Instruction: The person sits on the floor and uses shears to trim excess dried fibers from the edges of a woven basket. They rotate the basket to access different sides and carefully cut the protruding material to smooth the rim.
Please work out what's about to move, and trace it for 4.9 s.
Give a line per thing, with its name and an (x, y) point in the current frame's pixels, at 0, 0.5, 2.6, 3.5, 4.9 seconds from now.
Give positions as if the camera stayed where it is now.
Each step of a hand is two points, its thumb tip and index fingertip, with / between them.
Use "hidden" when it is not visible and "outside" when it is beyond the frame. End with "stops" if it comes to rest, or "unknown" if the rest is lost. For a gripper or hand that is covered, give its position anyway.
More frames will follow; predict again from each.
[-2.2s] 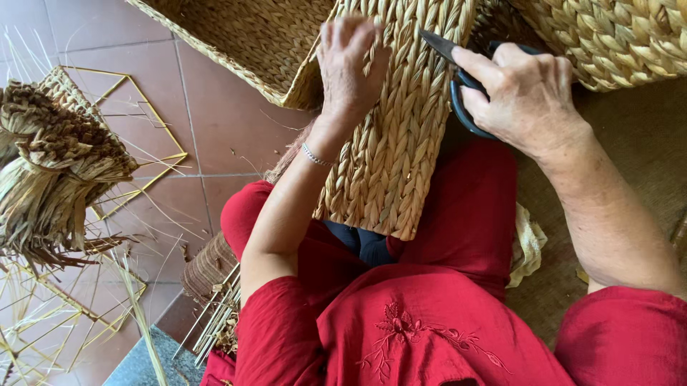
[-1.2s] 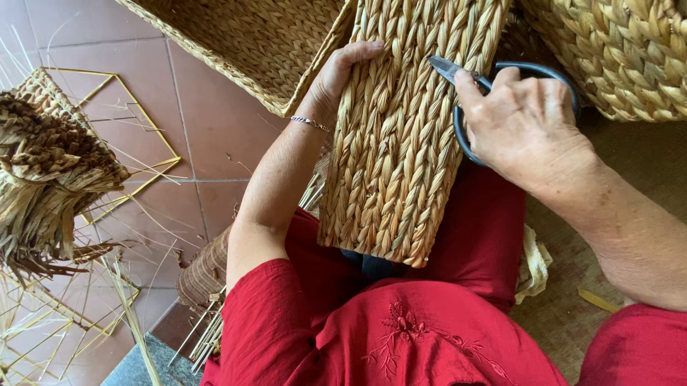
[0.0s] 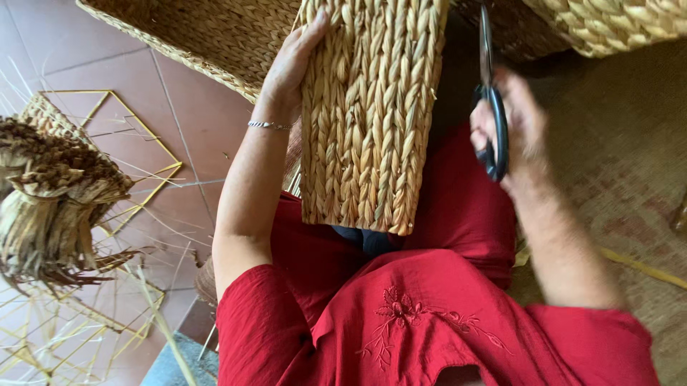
rectangular woven basket: (367, 107) (365, 104) hidden (370, 137) (358, 114)
black-handled shears: (491, 99) (436, 166) (452, 126) (430, 126) (340, 189)
left hand: (322, 20)/(343, 30) (328, 32)/(317, 18) unknown
right hand: (479, 104)/(483, 71) (430, 167)/(436, 138) (435, 126)/(448, 107) (413, 132)/(425, 102) (313, 200)/(352, 195)

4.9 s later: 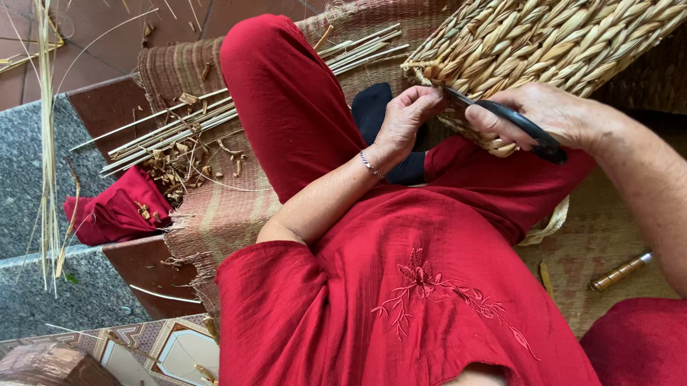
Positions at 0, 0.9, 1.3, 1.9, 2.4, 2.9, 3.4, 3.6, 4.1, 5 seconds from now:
rectangular woven basket: (537, 48) (545, 76) (531, 58) (530, 60) (568, 84) (565, 92) (551, 95) (551, 95) (548, 94) (554, 89)
black-handled shears: (499, 120) (559, 171) (639, 165) (598, 141) (603, 149) (618, 159) (616, 166) (611, 165) (595, 160) (601, 156)
left hand: (433, 95)/(437, 95) (408, 75)/(412, 67) (444, 40)/(443, 60) (425, 15)/(416, 41) (493, 64)/(464, 68) (541, 80)/(538, 68) (536, 80)/(535, 66) (540, 80)/(537, 63) (534, 83)/(532, 70) (540, 77)/(530, 61)
right hand: (466, 111)/(492, 134) (536, 169)/(536, 134) (631, 154)/(634, 140) (571, 145)/(619, 101) (585, 159)/(602, 121) (611, 163)/(613, 129) (613, 170)/(609, 141) (606, 164)/(605, 135) (593, 165)/(594, 122) (597, 163)/(601, 122)

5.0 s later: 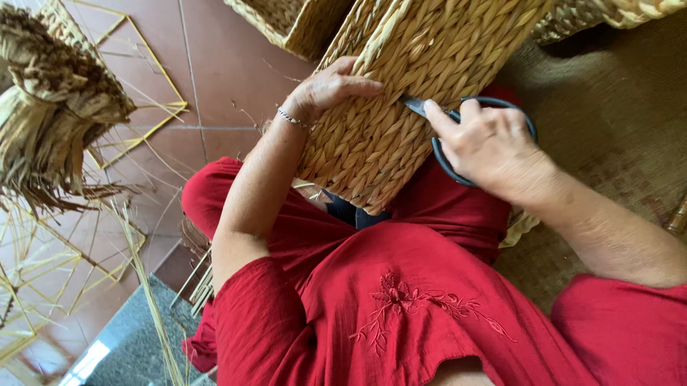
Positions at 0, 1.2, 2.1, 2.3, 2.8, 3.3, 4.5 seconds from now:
rectangular woven basket: (408, 86) (413, 32) (398, 45) (392, 50) (378, 49) (393, 54) (375, 69)
black-handled shears: (453, 123) (569, 10) (427, 172) (422, 179) (504, 102) (548, 25) (546, 51)
left hand: (382, 87)/(382, 75) (316, 55)/(323, 59) (298, 119)/(303, 113) (292, 124)/(295, 119) (259, 61)/(282, 71) (273, 75)/(282, 94) outside
right hand: (455, 130)/(433, 99) outside (405, 181)/(428, 148) (401, 190)/(416, 155) (481, 108)/(495, 61) (513, 22)/outside (492, 85)/outside

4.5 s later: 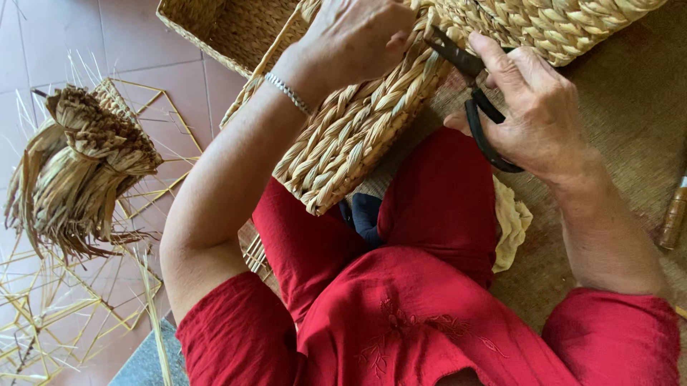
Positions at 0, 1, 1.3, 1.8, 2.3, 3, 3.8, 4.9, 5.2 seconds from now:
rectangular woven basket: (349, 113) (348, 99) (356, 99) (357, 111) (365, 109) (417, 118) (401, 118) stops
black-handled shears: (478, 91) (472, 89) (488, 82) (483, 83) (459, 148) (470, 166) (414, 173) stops
left hand: (395, 28)/(389, 39) (329, 4)/(329, 4) (325, 5)/(330, 28) (317, 14)/(331, 37) (306, 92)/(324, 75) (364, 99)/(382, 105) (318, 166)/(341, 136) (321, 170)/(344, 145) (322, 171)/(344, 144)
right hand: (442, 120)/(476, 41) (459, 106)/(452, 58) (476, 85)/(455, 51) (492, 83)/(462, 49) (473, 172)/(446, 119) (472, 184)/(441, 150) (421, 187)/(388, 159) stops

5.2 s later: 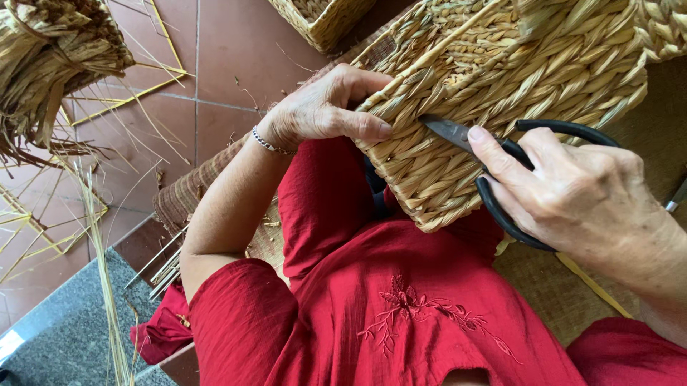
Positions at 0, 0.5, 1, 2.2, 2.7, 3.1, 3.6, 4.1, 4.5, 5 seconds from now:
rectangular woven basket: (499, 94) (493, 91) (497, 88) (488, 82) (422, 59) (361, 83) (343, 88) (401, 65) (419, 68) (433, 65)
black-handled shears: (502, 159) (496, 160) (501, 139) (664, 106) (629, 76) (547, 64) (479, 60) (586, 16) (574, 30) (574, 61)
left hand: (388, 134)/(413, 107) (392, 132)/(415, 106) (402, 113)/(414, 100) (421, 33)/outside outside (244, 12)/(250, 40) outside/(227, 39) (209, 71)/(214, 59) (270, 59)/(279, 64) (438, 50)/(443, 39)
right hand: (493, 177)/(477, 135) (490, 181)/(472, 136) (498, 143)/(480, 106) (631, 97)/(673, 56) (606, 78)/(633, 25) (531, 57)/(530, 42) (466, 38)/(461, 38) outside (549, 14)/(574, 0) (543, 77)/(591, 19)

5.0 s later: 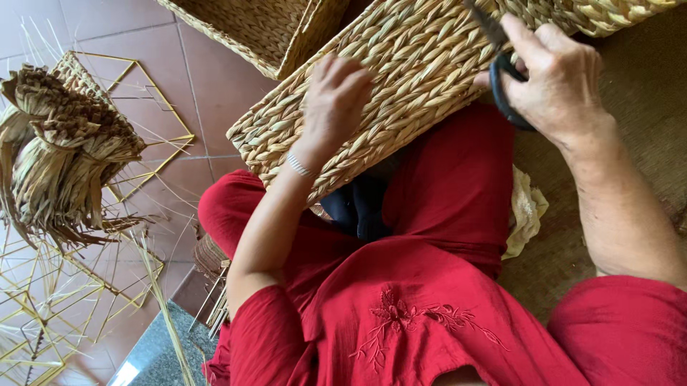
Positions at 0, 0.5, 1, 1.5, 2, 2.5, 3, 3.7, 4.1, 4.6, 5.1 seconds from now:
rectangular woven basket: (376, 91) (376, 91) (377, 91) (377, 93) (376, 100) (376, 99) (388, 107) (397, 115) (399, 110) (419, 90) (436, 99)
black-handled shears: (502, 59) (487, 95) (474, 90) (500, 79) (485, 98) (484, 105) (528, 108) (538, 85) (581, 145) (588, 212) (552, 201)
left hand: (369, 82)/(369, 74) (397, 59)/(406, 51) (399, 60)/(408, 42) (343, 20)/(340, 33) (355, 31)/(348, 37) (315, 36)/(317, 29) (274, 79)/(270, 98) (271, 115)/(265, 136) (334, 235)/(304, 237) (388, 225)/(341, 214) (360, 186)/(346, 171)
right hand: (480, 79)/(504, 18) (473, 119)/(477, 61) (461, 105)/(453, 59) (477, 103)/(490, 52) (476, 111)/(459, 76) (479, 118)/(472, 74) (515, 119)/(528, 82) (529, 69)/(523, 72) (574, 99)/(568, 90) (588, 135)/(590, 121) (578, 157)/(584, 141)

